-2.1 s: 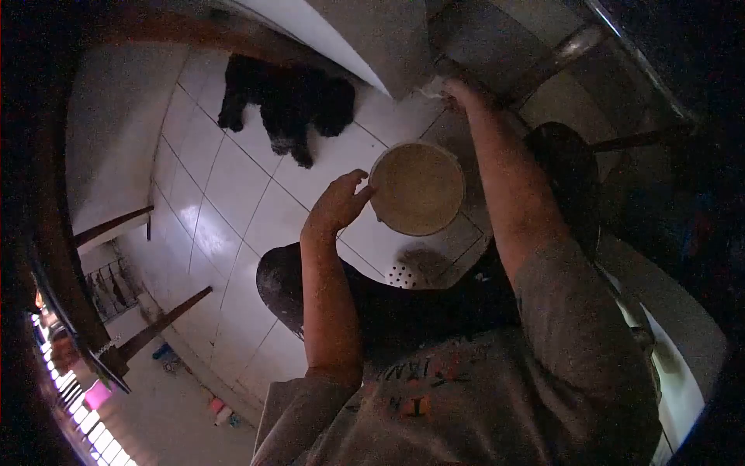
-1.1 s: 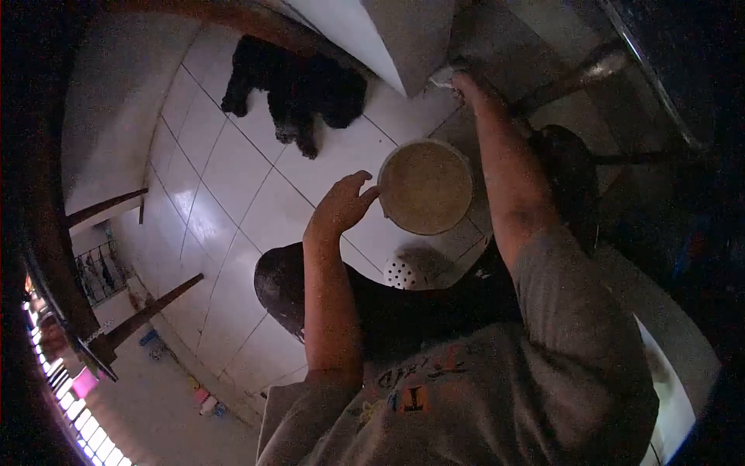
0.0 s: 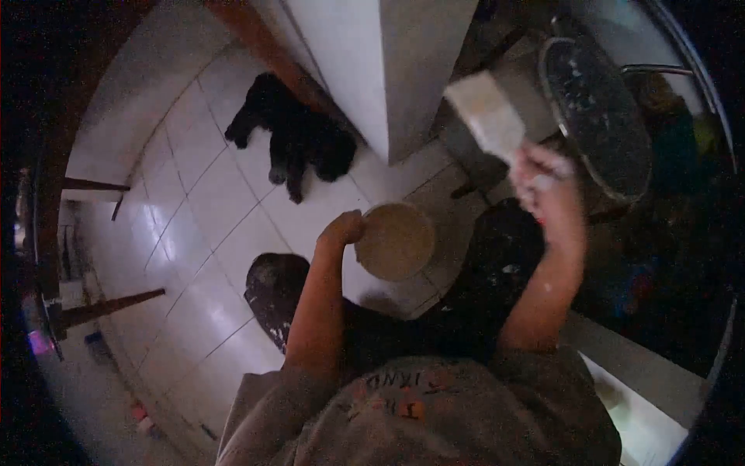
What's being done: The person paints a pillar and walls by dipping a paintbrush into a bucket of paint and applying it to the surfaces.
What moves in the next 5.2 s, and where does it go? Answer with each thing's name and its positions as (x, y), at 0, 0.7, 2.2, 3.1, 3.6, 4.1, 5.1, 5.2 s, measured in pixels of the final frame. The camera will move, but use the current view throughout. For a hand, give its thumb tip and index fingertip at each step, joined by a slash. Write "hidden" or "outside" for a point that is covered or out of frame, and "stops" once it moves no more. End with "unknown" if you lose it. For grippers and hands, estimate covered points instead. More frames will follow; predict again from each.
paintbrush with orange handle: (501, 134) (610, 42) hidden hidden hidden hidden hidden hidden
left hand: (362, 224)/(357, 222) (383, 238)/(372, 226) unknown
right hand: (520, 160)/(514, 153) (618, 75)/(590, 62) unknown

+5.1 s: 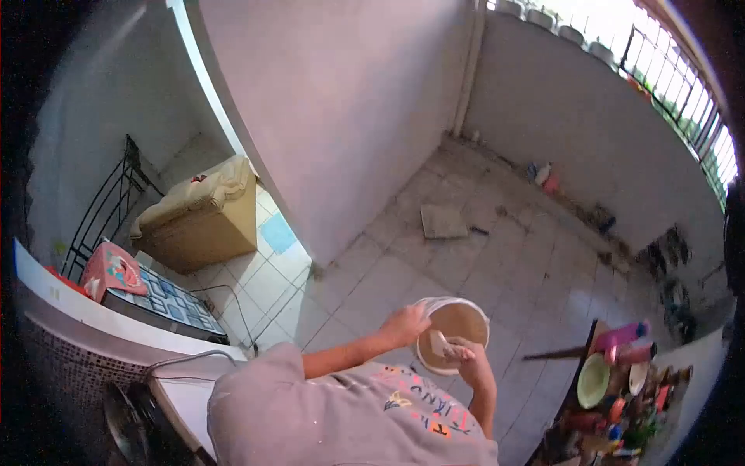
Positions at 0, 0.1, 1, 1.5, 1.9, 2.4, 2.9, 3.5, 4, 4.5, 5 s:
white paint bucket: (452, 334) (444, 320) (416, 249) (359, 292) (291, 317) (249, 256) (210, 220) (201, 177) (234, 139) (247, 120) (262, 102)
paintbrush with orange handle: (448, 348) (457, 335) (456, 227) (388, 246) (315, 274) (263, 216) (222, 190) (231, 149) (242, 111) (261, 95) (256, 83)
left hand: (433, 321)/(426, 316) (423, 310)/(415, 305) (396, 265)/(390, 275) (345, 317)/(343, 326) (279, 346)/(281, 355) (235, 276)/(238, 288) (197, 236)/(197, 244) (187, 182)/(185, 187) (218, 144)/(217, 148) (235, 119)/(236, 121) (254, 97)/(252, 100)
right hand: (452, 347)/(449, 345) (458, 336)/(455, 333) (469, 223)/(462, 228) (398, 227)/(397, 238) (325, 251)/(327, 263) (271, 197)/(271, 207) (232, 175)/(231, 185) (243, 140)/(233, 148) (251, 108)/(245, 113) (265, 96)/(263, 97) (248, 86)/(253, 87)

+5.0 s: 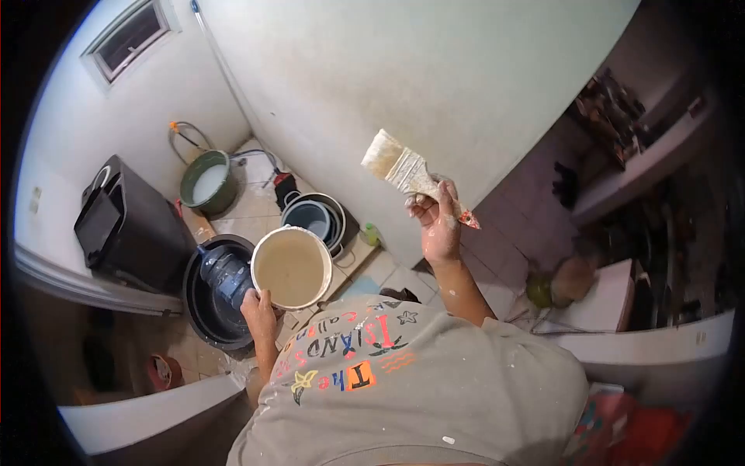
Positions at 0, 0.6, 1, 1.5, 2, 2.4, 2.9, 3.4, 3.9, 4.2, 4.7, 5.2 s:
white paint bucket: (291, 268) (309, 258) (327, 254) (372, 255) (395, 256) (349, 258) (287, 272) (284, 266) (297, 265) (295, 274) (286, 267) (293, 272)
paintbrush with orange handle: (414, 176) (531, 235) (552, 232) (557, 230) (556, 239) (533, 226) (480, 241) (458, 164) (558, 95) hidden hidden hidden
left hand: (264, 289)/(264, 302) (279, 267)/(273, 274) (298, 263)/(291, 269) (345, 266)/(341, 272) (371, 268)/(367, 272) (320, 270)/(317, 274) (264, 282)/(261, 284) (265, 284)/(265, 283) (280, 279)/(278, 274) (280, 284)/(276, 280) (272, 278)/(272, 278) (279, 284)/(272, 279)
right hand: (447, 184)/(431, 183) (543, 253)/(540, 243) (552, 245)/(559, 237) (576, 240)/(568, 241) (585, 247)/(572, 235) (540, 241)/(550, 224) (495, 240)/(508, 231) (458, 173)/(480, 164) (570, 120)/(583, 111) unknown

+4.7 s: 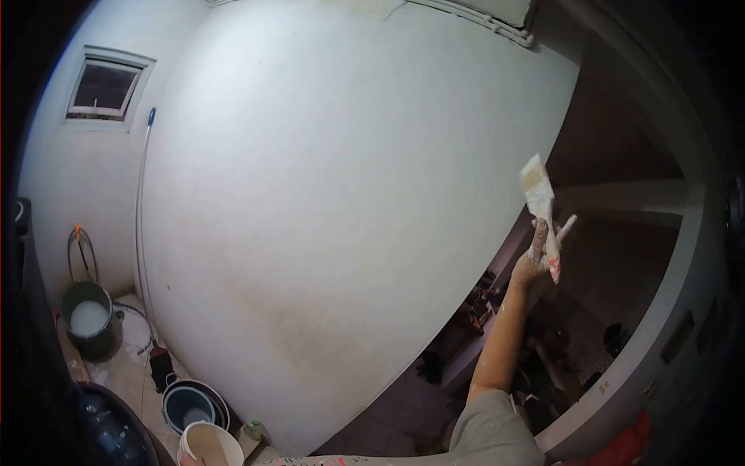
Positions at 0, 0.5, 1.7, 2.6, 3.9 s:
white paint bucket: (211, 446) (219, 451) (242, 453) (278, 448) (463, 453)
paintbrush with orange handle: (541, 210) (555, 250) (378, 367) (328, 437) (444, 458)
left hand: (200, 454)/(194, 454) (205, 461)/(196, 455) (223, 462)/(215, 459) (259, 445)/(255, 445) (457, 441)/(454, 440)
right hand: (542, 221)/(565, 215) (549, 261)/(566, 259) (376, 372)/(379, 366) (329, 444)/(327, 438) (445, 459)/(443, 458)

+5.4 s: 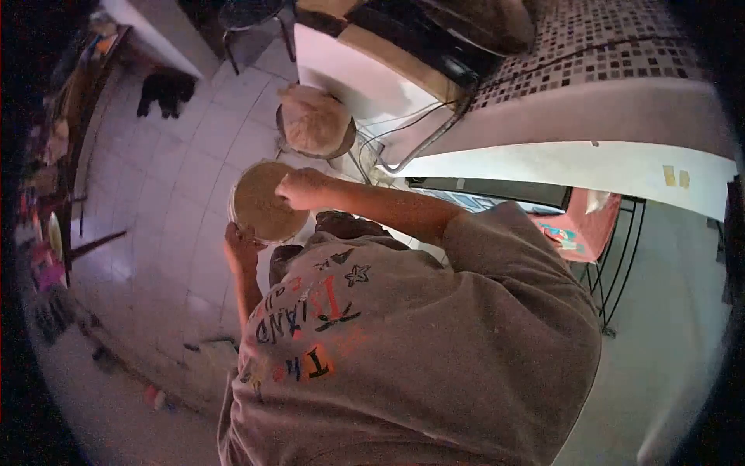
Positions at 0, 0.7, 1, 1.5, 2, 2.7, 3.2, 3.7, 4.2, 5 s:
white paint bucket: (269, 202) (279, 169) (281, 178) (278, 175) (272, 183) (271, 190) (270, 188) (265, 179) (240, 197) (252, 197)
paintbrush with orange handle: (279, 196) (289, 177) (293, 188) (294, 186) (283, 194) (281, 203) (281, 200) (276, 190) (255, 200) (265, 203)
left hand: (251, 228)/(247, 224) (246, 176)/(248, 164) (250, 184)/(250, 175) (248, 185)/(243, 179) (240, 185)/(239, 182) (244, 196)/(240, 190) (242, 192)/(237, 187) (235, 186)/(231, 182) (214, 214)/(210, 214) (223, 212)/(220, 207)
right hand: (290, 202)/(288, 197) (289, 174)/(291, 165) (644, 210)/(642, 205) (688, 182)/(685, 189) (683, 169)/(684, 185) (688, 176)/(687, 187) (696, 173)/(691, 192) (685, 160)/(681, 180) (688, 188)/(679, 194) (689, 166)/(675, 174)

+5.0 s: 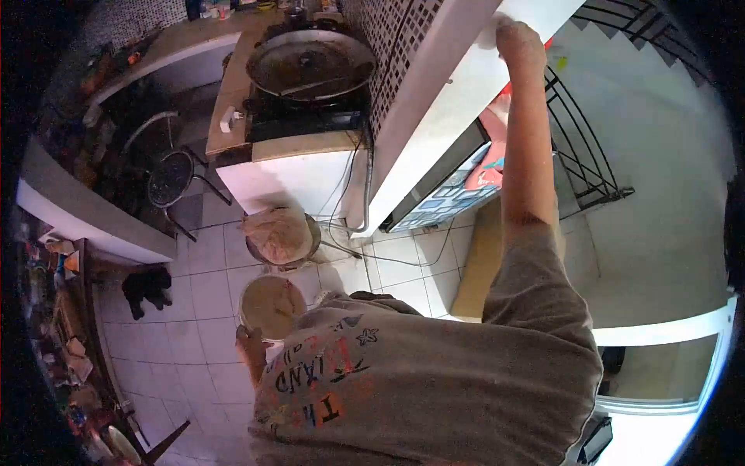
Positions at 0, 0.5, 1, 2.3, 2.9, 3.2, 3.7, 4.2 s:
white paint bucket: (274, 308) (278, 296) (275, 287) (224, 361) (219, 331) (239, 347) (249, 406) (255, 447)
paintbrush with orange handle: (286, 306) (292, 297) (284, 287) (215, 354) (210, 325) (229, 338) (244, 397) (239, 456)
left hand: (259, 332)/(255, 330) (260, 315)/(253, 310) (261, 309)/(252, 306) (238, 363)/(244, 372) (233, 325)/(240, 331) (256, 342)/(264, 349) (265, 407)/(271, 408) (271, 450)/(276, 452)
right hand: (501, 23)/(504, 38) (505, 24)/(509, 32) (479, 142)/(470, 138) (168, 322)/(164, 332) (198, 322)/(201, 333) (223, 342)/(225, 345) (233, 400)/(239, 405) (225, 453)/(225, 454)

